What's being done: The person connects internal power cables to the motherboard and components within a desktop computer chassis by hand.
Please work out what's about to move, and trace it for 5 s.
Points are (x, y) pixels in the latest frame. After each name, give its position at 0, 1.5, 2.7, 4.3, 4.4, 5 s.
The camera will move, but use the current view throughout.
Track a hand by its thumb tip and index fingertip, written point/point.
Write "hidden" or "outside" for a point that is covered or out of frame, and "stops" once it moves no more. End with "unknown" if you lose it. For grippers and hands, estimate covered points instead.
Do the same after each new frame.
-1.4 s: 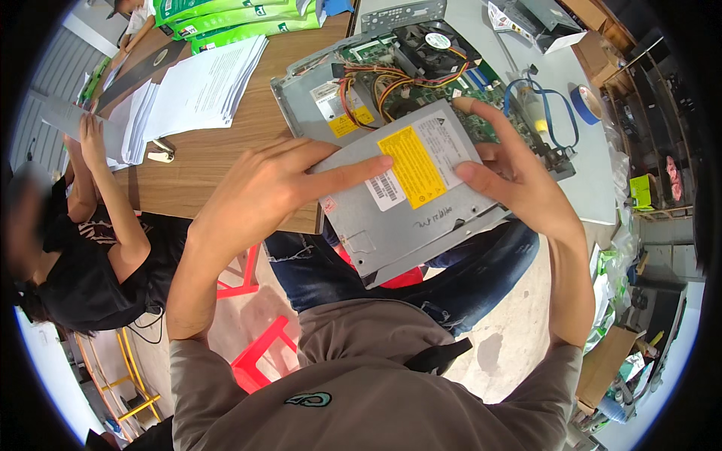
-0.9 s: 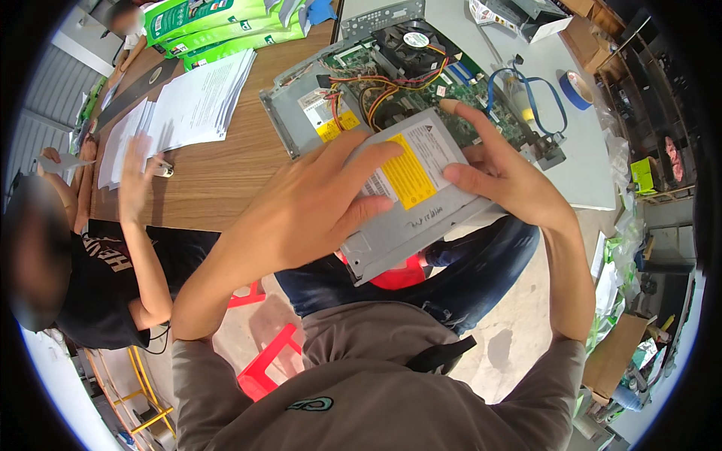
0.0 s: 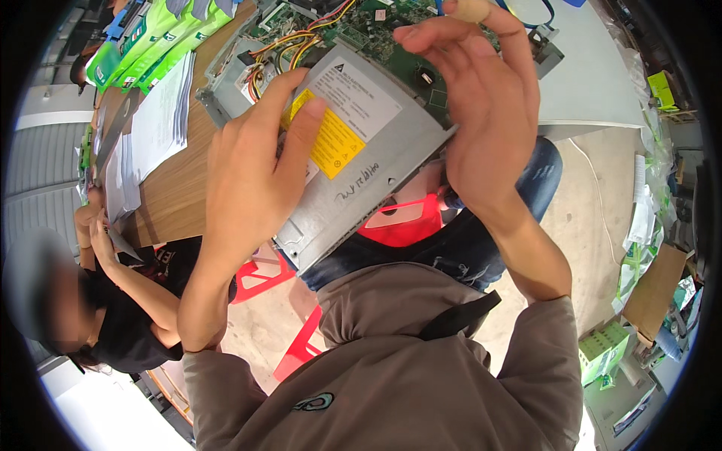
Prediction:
grey power supply with yellow label: (344, 152) (336, 165) stops
multicolored power cable bundle: (271, 59) (260, 82) (297, 94) (288, 83) (294, 79) (283, 90)
left hand: (315, 110)/(302, 87) (259, 86)/(238, 65) (274, 92)/(271, 57) (237, 78)/(242, 55) (248, 85)/(256, 60) (266, 94)/(274, 57)
right hand: (495, 47)/(453, 10) (309, 45)/(280, 13) (368, 33)/outside (372, 19)/outside (373, 19)/outside outside

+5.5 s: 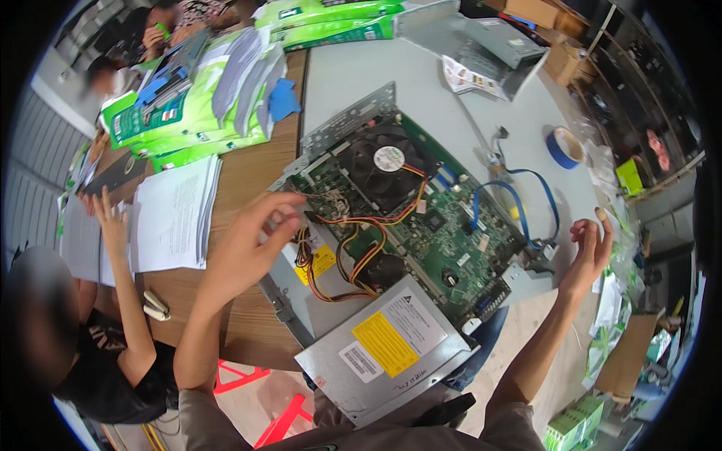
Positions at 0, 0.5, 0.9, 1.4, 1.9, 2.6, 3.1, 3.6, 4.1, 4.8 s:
multicolored power cable bundle: (316, 265) (327, 269) (331, 269) (321, 264) (338, 260) (312, 259) (319, 261) (316, 267) (316, 291) (337, 264)
left hand: (293, 229)/(300, 210) (291, 220)/(288, 213) (286, 204)/(284, 189) (292, 201)/(290, 173) (309, 218)/(309, 192) (265, 198)/(260, 184) (287, 205)/(277, 191) (286, 205)/(283, 192) (310, 231)/(315, 221) (299, 208)/(300, 216)
right hand: (596, 225)/(598, 210) (587, 218)/(583, 207) (588, 222)/(583, 211) (591, 228)/(587, 217) (593, 230)/(592, 221) (591, 223)/(588, 215) (595, 229)/(591, 220) (594, 228)/(590, 220) (589, 222)/(585, 214) (570, 212)/(568, 205)

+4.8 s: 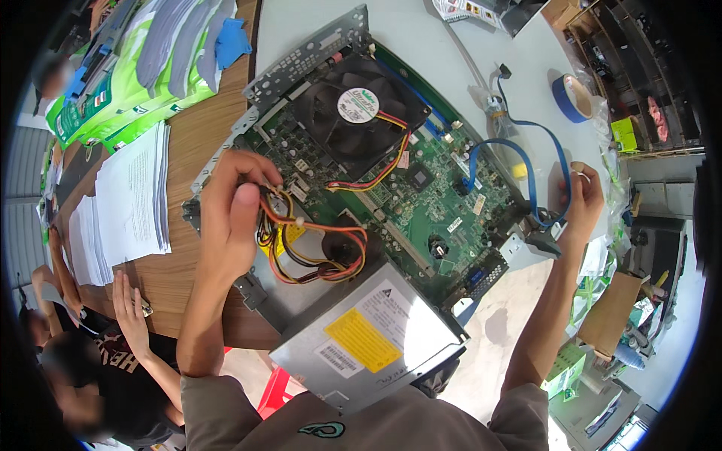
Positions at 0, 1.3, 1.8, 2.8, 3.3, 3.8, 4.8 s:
multicolored power cable bundle: (305, 242) (292, 235) (297, 229) (294, 233) (302, 244) (284, 243) (240, 261)
yellow-black cable with white connector: (288, 242) (288, 242) (288, 242) (304, 213) (285, 206) (277, 221) (297, 185)
left hand: (248, 183)/(256, 184) (247, 252)/(248, 243) (262, 222)/(281, 198) (270, 238)/(281, 210) (268, 240)/(283, 211) (259, 227)/(248, 192) (241, 283)/(222, 260)
right hand: (575, 173)/(572, 165) (577, 172)/(578, 162) (584, 172)/(585, 166) (314, 164)/(284, 147) (304, 194)/(275, 136) (298, 211)/(286, 98) (314, 161)/(327, 80)

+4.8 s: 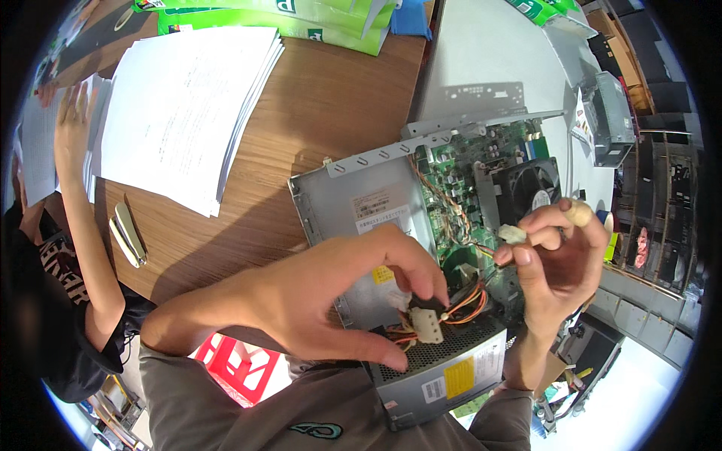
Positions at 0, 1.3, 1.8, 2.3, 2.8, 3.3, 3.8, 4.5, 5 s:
multicolored power cable bundle: (434, 316) (420, 294) (419, 297) (423, 296) (419, 299) (424, 296) (435, 301) stops
yellow-black cable with white connector: (496, 257) (481, 238) (476, 219) (466, 214) (463, 215) (471, 215) hidden hidden (482, 219)
left hand: (416, 333)/(410, 309) (402, 257)/(456, 219) (384, 259)/(394, 239) (391, 258)/(395, 244) (392, 260)/(399, 244) (394, 264)/(390, 253) (405, 252)/(398, 247) (412, 252)/(406, 247) (414, 250)/(408, 245)
right hand: (516, 244)/(561, 195) (502, 223)/(499, 191) (491, 221)/(486, 200) (484, 226)/(474, 206) (480, 233)/(469, 210) (488, 219)/(482, 195) (490, 216)/(486, 189) (489, 223)/(484, 185) (495, 229)/(498, 197)

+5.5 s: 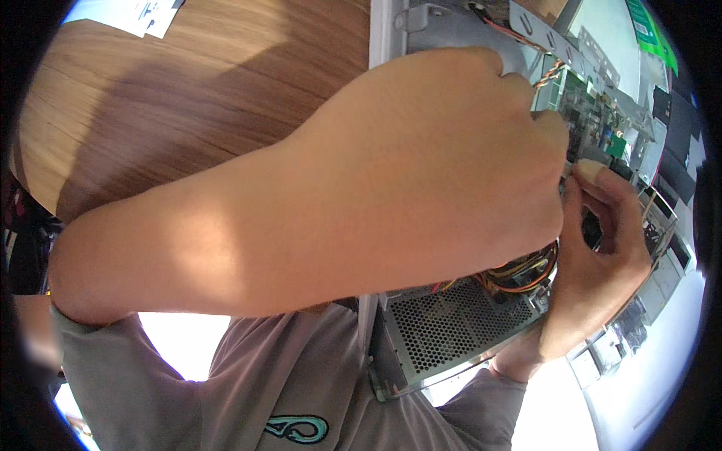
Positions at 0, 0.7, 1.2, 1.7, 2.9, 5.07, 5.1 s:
multicolored power cable bundle: (508, 278) (491, 257) (556, 264) (563, 263) (581, 285) (505, 257) (513, 237)
yellow-black cable with white connector: (567, 175) (560, 223) stops
left hand: (490, 192)/(480, 180) (456, 193)/(496, 171) (457, 165)/(519, 156) (432, 169)/(509, 183) (443, 146)/(508, 172) (491, 169)/(546, 162) (491, 162)/(549, 151)
right hand: (572, 187)/(586, 168) (628, 292)/(635, 281) (550, 324)/(555, 327) (541, 301)/(544, 298) (544, 297)/(547, 296) (573, 225)/(638, 195) (575, 217)/(637, 189)

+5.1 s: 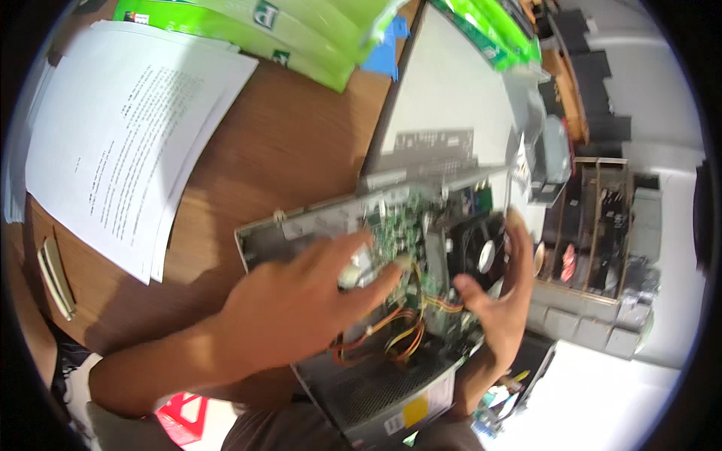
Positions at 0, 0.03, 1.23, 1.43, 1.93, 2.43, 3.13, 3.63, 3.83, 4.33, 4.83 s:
open desktop computer chassis: (395, 293) (395, 293) (395, 293) (395, 293) (395, 293) (391, 268) (370, 245) (358, 235) (351, 241) (365, 257) (366, 256)
grey power supply with yellow label: (395, 406) (395, 406) (395, 406) (395, 406) (395, 406) (393, 390) (322, 363) (293, 347) (291, 363) (314, 365) (326, 365)
multicolored power cable bundle: (367, 333) (360, 319) (411, 363) (399, 358) (361, 329) (331, 241) stops
blue tape roll: (538, 258) (538, 258) (538, 258) (538, 258) (538, 258) (538, 258) (525, 263) (509, 302) (519, 307) (512, 309) (512, 309)
screwdriver with clear and yellow handle: (499, 264) (499, 264) (499, 264) (499, 264) (499, 264) (499, 264) (499, 264) (499, 264) (499, 264) (537, 297) (530, 379)
left hand: (346, 280)/(384, 258) (343, 276)/(380, 251) (478, 312)/(495, 296) (463, 308)/(477, 292) (389, 290)/(424, 272) (386, 418)/(426, 378) (302, 415)/(355, 347) (269, 412)/(319, 325) (275, 415)/(324, 334) (286, 418)/(298, 356) (286, 401)/(286, 355)
right hand: (455, 278)/(513, 214) (453, 272)/(511, 210) (504, 322)/(512, 314) (503, 321)/(512, 315) (499, 317)/(506, 310) (500, 295)/(511, 290) (505, 265)/(536, 258) (483, 308)/(523, 296) (490, 305)/(538, 295) (539, 315)/(554, 300) (542, 398)/(547, 388)

